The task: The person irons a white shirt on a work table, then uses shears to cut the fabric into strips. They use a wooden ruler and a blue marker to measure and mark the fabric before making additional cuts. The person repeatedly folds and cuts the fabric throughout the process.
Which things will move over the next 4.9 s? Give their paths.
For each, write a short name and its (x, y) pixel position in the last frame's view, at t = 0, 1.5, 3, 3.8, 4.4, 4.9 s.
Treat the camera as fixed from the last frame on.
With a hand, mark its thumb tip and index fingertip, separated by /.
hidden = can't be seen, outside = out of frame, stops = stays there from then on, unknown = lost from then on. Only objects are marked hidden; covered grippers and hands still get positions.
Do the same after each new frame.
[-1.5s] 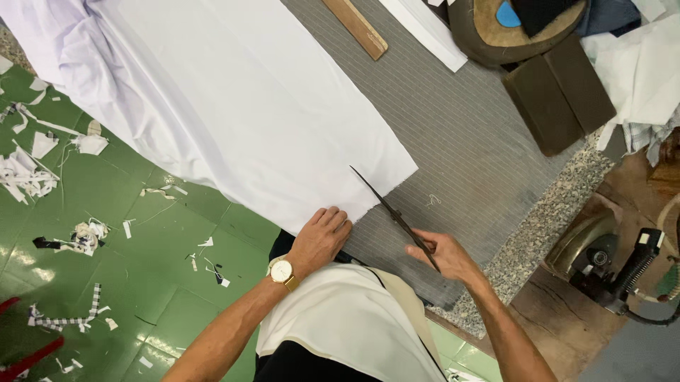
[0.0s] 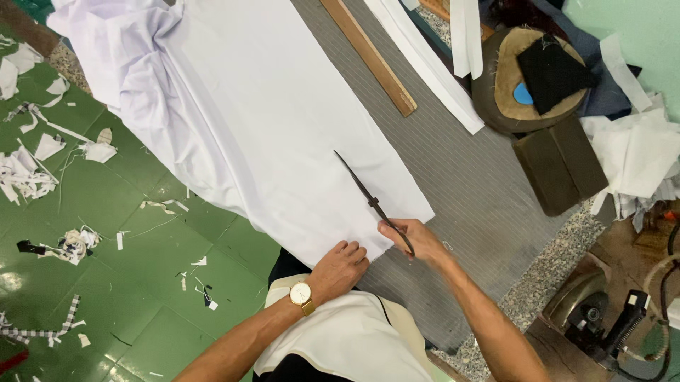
large metal shears: (373, 203) (312, 129) (241, 33) (441, 175) (490, 232) (488, 237)
left hand: (365, 268)/(361, 266) (368, 269)/(358, 268) (371, 269)/(365, 269) (310, 184)/(310, 175) (254, 146)/(249, 128) (257, 15)/outside
right hand: (378, 230)/(381, 228) (324, 157)/(347, 173) (258, 73)/(289, 91) (432, 212)/(443, 203) (476, 263)/(489, 248) (440, 237)/(445, 249)

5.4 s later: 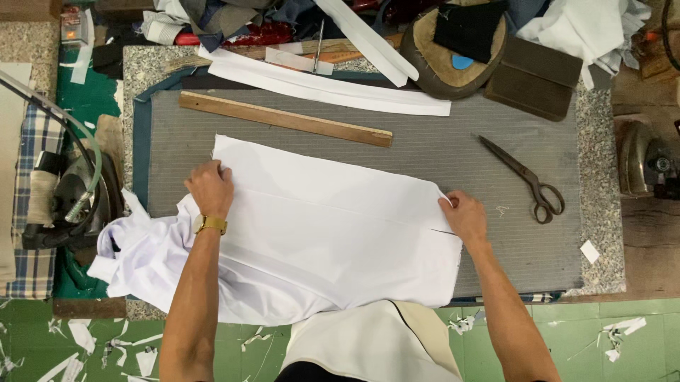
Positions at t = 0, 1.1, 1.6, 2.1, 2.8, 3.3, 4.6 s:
white shirt: (297, 244) (293, 252) (298, 226) (294, 231) (293, 234) (297, 233) (291, 247)
wide white fabric strip: (331, 186) (337, 77) (337, 77) (337, 77) (337, 77) (337, 77) (333, 142)
left hand: (229, 169)/(220, 166) (217, 191)/(217, 187) (204, 147)/(198, 138) (237, 211)/(218, 194) (220, 174)/(204, 163) (225, 161)/(206, 150) (183, 140)/(178, 139)
right hand: (437, 201)/(447, 197) (451, 240)/(455, 240) (451, 161)/(457, 164) (424, 215)/(438, 196) (420, 183)/(437, 161) (437, 148)/(449, 137) (466, 143)/(465, 141)

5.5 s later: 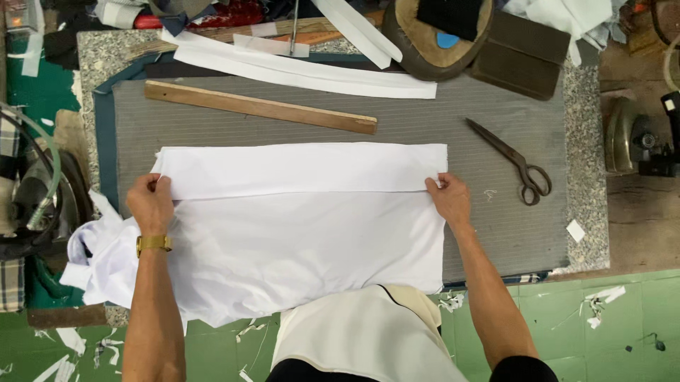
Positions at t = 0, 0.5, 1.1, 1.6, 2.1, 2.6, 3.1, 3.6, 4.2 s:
left hand: (165, 178)/(161, 176) (159, 176)/(143, 175) (200, 195)/(171, 177) (195, 215)/(169, 200) (204, 184)/(180, 166) (209, 188)/(183, 165) (311, 216)/(288, 193) (445, 245)/(428, 233) (445, 246)/(435, 232)
right hand: (429, 181)/(434, 180) (432, 175)/(447, 163) (396, 186)/(419, 155) (395, 186)/(419, 156) (396, 186)/(419, 156) (391, 186)/(416, 155) (400, 189)/(418, 154) (524, 181)/(517, 160) (548, 194)/(532, 174)

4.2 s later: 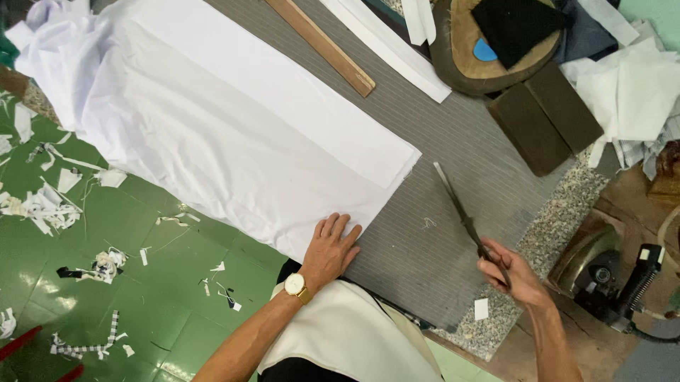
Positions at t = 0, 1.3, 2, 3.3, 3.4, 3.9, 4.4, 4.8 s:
large metal shears: (469, 224) (417, 211) (391, 194) (311, 147) (312, 148) (280, 126) (254, 106) (221, 85)
left hand: (359, 247)/(359, 228) (356, 246)/(361, 228) (358, 246)/(361, 227) (354, 243)/(354, 229) (355, 243)/(355, 229) (354, 253)/(350, 236) (293, 209)/(287, 197) (291, 209)/(287, 197)
right hand: (480, 264)/(481, 239) (432, 242)/(435, 224) (405, 221)/(410, 211) (319, 169)/(331, 182) (319, 170)/(328, 180) (288, 149)/(311, 157) (259, 126)/(282, 138) (228, 107)/(252, 119)

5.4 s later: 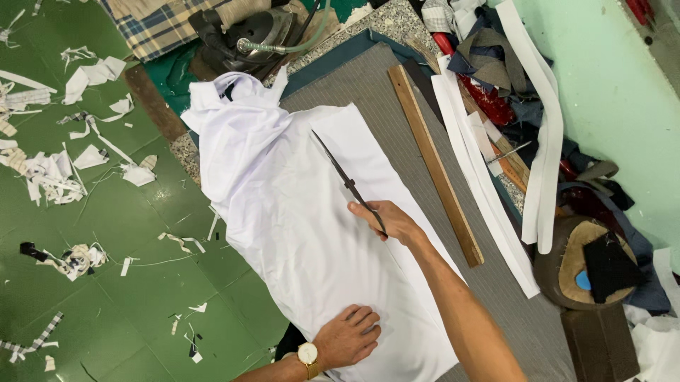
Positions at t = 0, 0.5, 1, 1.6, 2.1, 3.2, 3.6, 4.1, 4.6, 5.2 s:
large metal shears: (350, 185) (336, 164) (328, 150) (499, 334) outside (532, 376) stops
white shirt: (292, 228) (292, 228) (292, 228) (292, 228) (292, 228) (292, 228) (292, 228) (292, 228) (311, 233) (345, 261)
wide white fabric strip: (395, 207) (395, 207) (395, 207) (395, 207) (401, 234) (416, 262) (486, 199) (498, 187) stops
left hand: (377, 344)/(377, 329) (377, 340)/(377, 328) (375, 339)/(377, 329) (338, 132)/(321, 102) (368, 156)/(364, 157) (434, 219)/(432, 211) (501, 158)/(494, 150) (408, 310)/(409, 286) (407, 340)/(411, 311) (356, 201)/(353, 181)
right hand: (348, 203)/(367, 221) (335, 186)/(355, 203) (323, 169)/(338, 187) (479, 360)/(493, 356) outside (457, 320)/(457, 327) (554, 286)/(554, 282) (451, 345)/(462, 338) (435, 331)/(440, 328) (478, 345)/(499, 345)

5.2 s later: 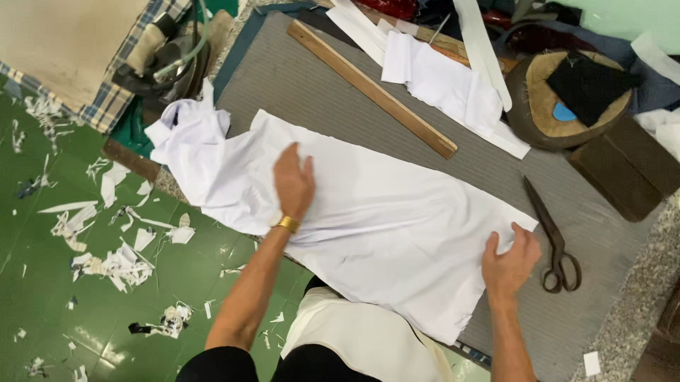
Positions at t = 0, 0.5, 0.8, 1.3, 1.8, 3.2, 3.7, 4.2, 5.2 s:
white shirt: (340, 218) (322, 193) (323, 184) (322, 186) (321, 199) (345, 204) (336, 201) (336, 198) (311, 189)
steam iron with black handle: (669, 324) (669, 324) (669, 324) (669, 324) (669, 324) (669, 324) (669, 324) (593, 304) (312, 139)
left hand: (315, 160)/(302, 144) (270, 114)/(255, 92) (283, 143)/(266, 116) (301, 227)/(294, 199) (296, 132)/(285, 109) (403, 262)/(392, 239) (270, 222)/(247, 233) (248, 208)/(247, 221) (256, 108)/(254, 101)
right hand: (495, 234)/(512, 224) (451, 201)/(479, 184) (459, 228)/(490, 216) (433, 312)/(471, 304) (459, 217)/(494, 206) unknown

